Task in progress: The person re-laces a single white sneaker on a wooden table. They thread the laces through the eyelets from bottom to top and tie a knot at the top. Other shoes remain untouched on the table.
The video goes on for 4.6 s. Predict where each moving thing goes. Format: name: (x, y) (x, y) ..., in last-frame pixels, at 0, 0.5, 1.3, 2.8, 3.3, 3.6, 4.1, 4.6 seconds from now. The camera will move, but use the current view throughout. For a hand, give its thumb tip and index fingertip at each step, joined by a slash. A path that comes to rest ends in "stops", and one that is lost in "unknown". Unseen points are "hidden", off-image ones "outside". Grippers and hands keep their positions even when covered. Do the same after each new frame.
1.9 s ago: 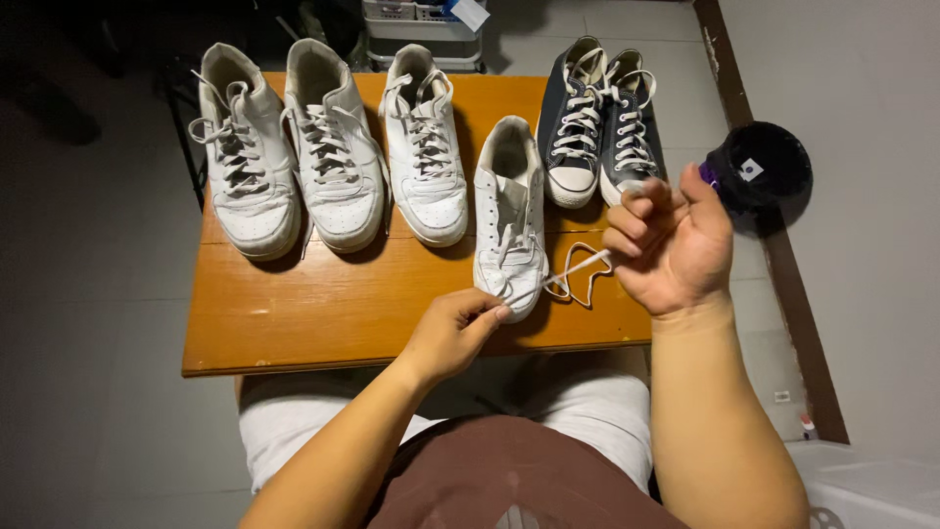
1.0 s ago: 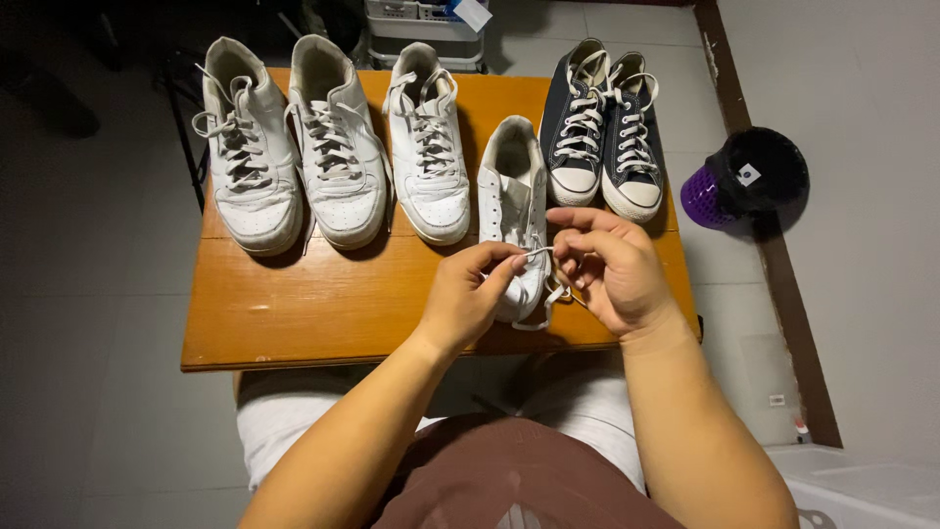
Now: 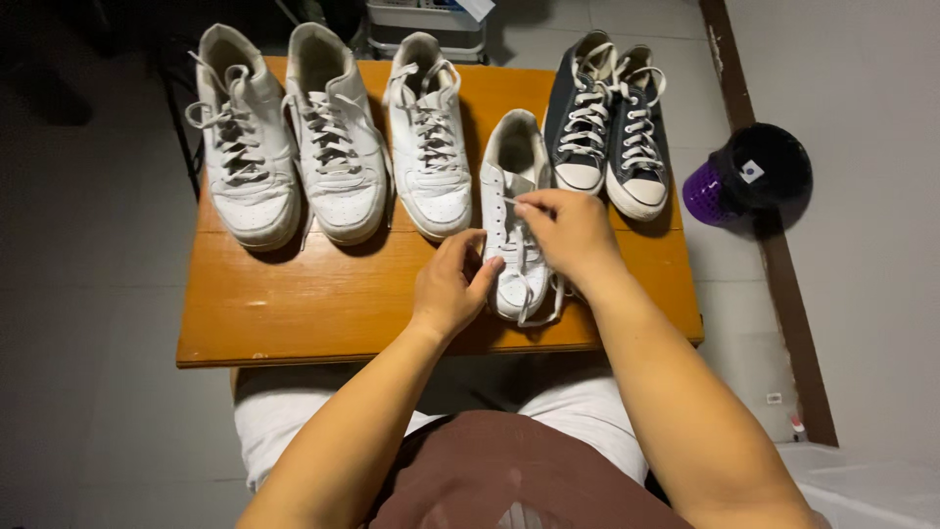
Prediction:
white sneaker: (517, 215) (512, 211) (516, 211) (516, 214) (497, 220) (505, 222) (522, 211) (523, 209)
white shoelace: (527, 264) (523, 265) (527, 268) (522, 270) (509, 255) (508, 254) (517, 240) (514, 237)
left hand: (500, 262)/(482, 234) (499, 264)/(486, 230) (501, 265)/(490, 233) (490, 234)/(486, 228) (454, 215)/(447, 217) (481, 234)/(469, 230) (458, 225)/(459, 227) (469, 219)/(473, 220)
right hand: (519, 208)/(519, 200) (514, 233)/(516, 229) (512, 233)/(510, 233) (516, 257)/(504, 243) (528, 262)/(526, 245) (522, 261)/(525, 251) (526, 268)/(547, 235) (520, 268)/(545, 234)

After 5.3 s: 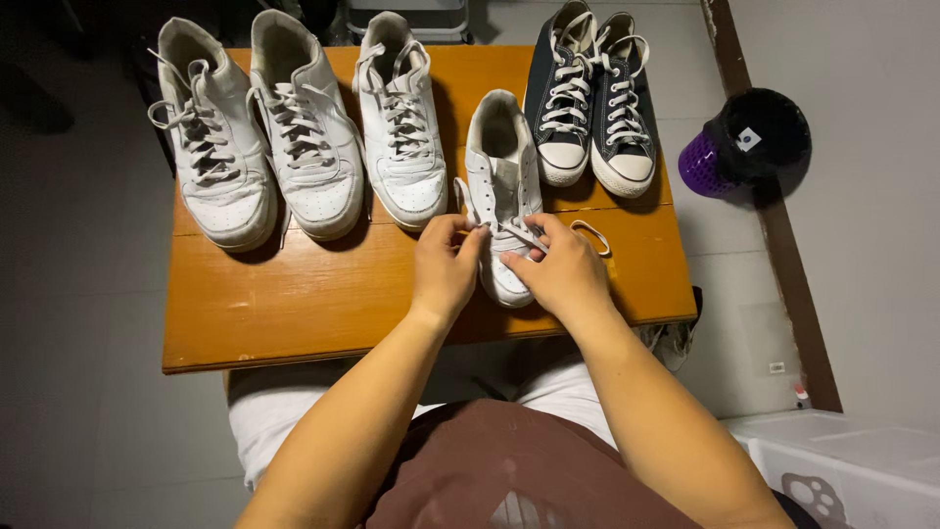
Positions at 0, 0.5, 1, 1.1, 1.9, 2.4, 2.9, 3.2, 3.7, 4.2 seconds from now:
white shoelace: (505, 229) (505, 230) (506, 232) (506, 232) (501, 230) (492, 231) (483, 226) (476, 219) (457, 210) (475, 246)
left hand: (483, 229)/(473, 226) (484, 223)/(475, 218) (483, 224)/(474, 217) (475, 219)/(470, 219) (480, 221)/(470, 220) (479, 221)/(471, 219) (455, 213)/(454, 216) (429, 198)/(434, 204) (292, 139)/(311, 153) (426, 292)/(428, 253)

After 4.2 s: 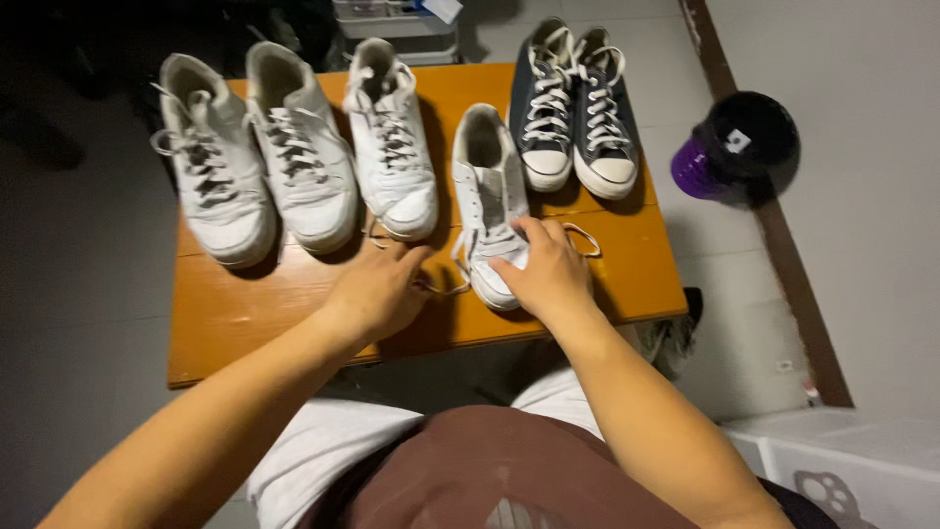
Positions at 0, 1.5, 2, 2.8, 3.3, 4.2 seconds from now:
white shoelace: (464, 250) (446, 250) (486, 255) (489, 250) (492, 240) (515, 222)
left hand: (419, 296)/(419, 259) (382, 294)/(374, 275) (467, 301)/(468, 273) (475, 287)/(472, 257) (479, 266)/(481, 252) (500, 211)/(493, 208)
right hand: (492, 262)/(515, 224) (505, 257)/(497, 272) (483, 284)/(490, 310) (491, 271)/(492, 270) (497, 255)/(495, 254) (516, 216)/(524, 205)

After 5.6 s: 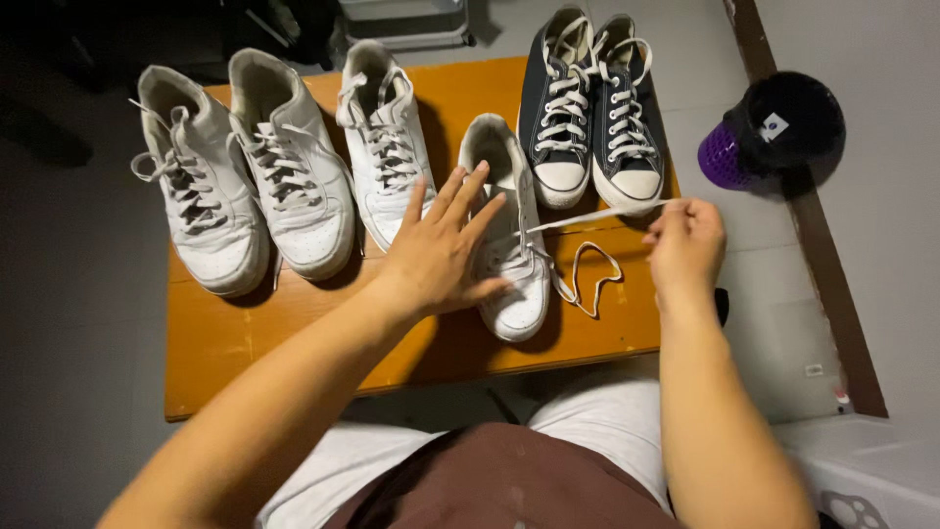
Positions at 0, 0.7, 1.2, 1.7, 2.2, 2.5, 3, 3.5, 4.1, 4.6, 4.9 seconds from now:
white shoelace: (551, 235) (544, 237) (537, 236) (531, 240) (547, 242) (545, 250) (564, 237) (614, 225) (596, 254) (519, 260) (516, 272)
left hand: (505, 289)/(498, 194) (489, 296)/(484, 193) (489, 296)/(484, 197) (487, 296)/(482, 197) (485, 298)/(481, 199) (486, 297)/(481, 198) (484, 294)/(478, 198) (486, 295)/(481, 200) (485, 295)/(470, 228) (483, 297)/(467, 254) (492, 288)/(498, 269)
right hand: (668, 200)/(671, 198) (613, 201)/(611, 205) (559, 221)/(564, 217) (544, 229)/(549, 226) (610, 196)/(610, 190) (549, 279)/(551, 265) (648, 212)/(644, 238) (884, 169)/(835, 225) (914, 199)/(891, 210) (533, 267)/(521, 256) (554, 274)/(540, 267)

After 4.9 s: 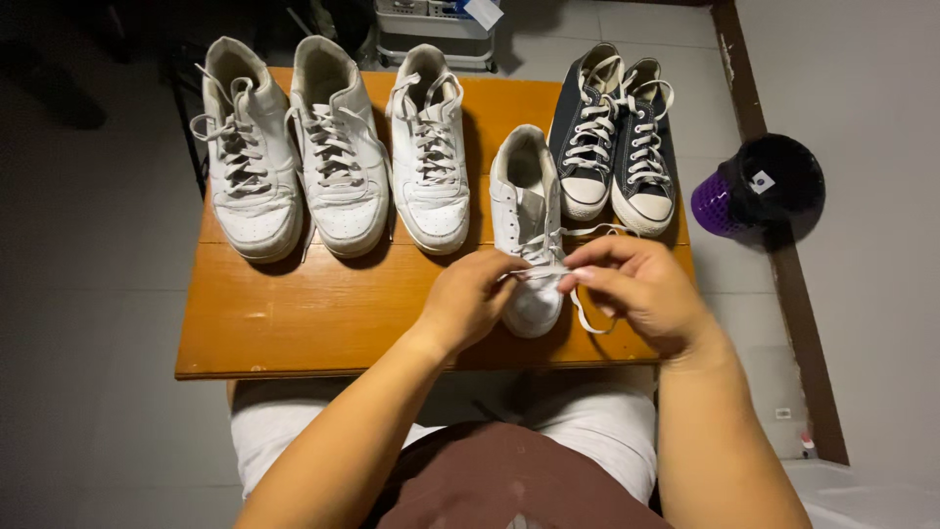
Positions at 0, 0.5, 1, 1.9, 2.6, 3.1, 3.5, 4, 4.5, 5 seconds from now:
white shoelace: (546, 267) (546, 271) (538, 281) (539, 256) (533, 260) (529, 259) (529, 259) (501, 241) (482, 242) (490, 236)
left hand: (522, 280)/(528, 263) (515, 308)/(517, 257) (501, 295)/(492, 288) (503, 266)/(496, 240) (506, 263)/(498, 240) (505, 245)/(496, 242) (500, 238)/(493, 235) (493, 250)/(484, 224) (497, 251)/(499, 233) (480, 227)/(473, 222)
right hand: (584, 272)/(570, 265) (565, 293)/(549, 283) (573, 294)/(559, 292) (550, 238)/(551, 232) (524, 243)/(516, 246) (517, 245)/(511, 248) (518, 240)/(517, 237) (506, 242)/(506, 236) (492, 244)/(490, 236) (506, 239)/(508, 235)

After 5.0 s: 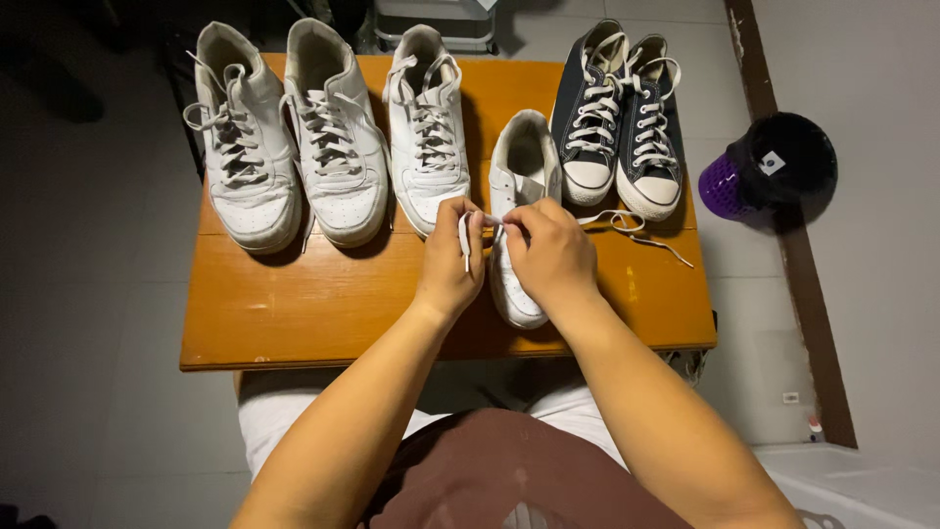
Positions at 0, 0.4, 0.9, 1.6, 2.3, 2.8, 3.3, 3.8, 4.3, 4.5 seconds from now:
white shoelace: (491, 223) (494, 222) (500, 237) (450, 213) (508, 244) (511, 245) (531, 230) (531, 244) (543, 237) (537, 230)
left hand: (480, 214)/(473, 209) (497, 238)/(486, 209) (475, 223)/(483, 220) (287, 149)/(285, 138) (475, 264)/(477, 235) (487, 253)/(490, 232) (478, 249)/(484, 206) (522, 271)/(526, 256) (518, 240)/(517, 231) (523, 229)/(520, 211)
right hand: (506, 226)/(508, 221) (499, 223)/(498, 218) (504, 263)/(525, 241) (500, 276)/(525, 286) (518, 266)/(519, 252) (503, 275)/(502, 274) (564, 232)/(558, 240) (536, 271)/(535, 272) (557, 228)/(563, 224) (536, 225)/(555, 209)

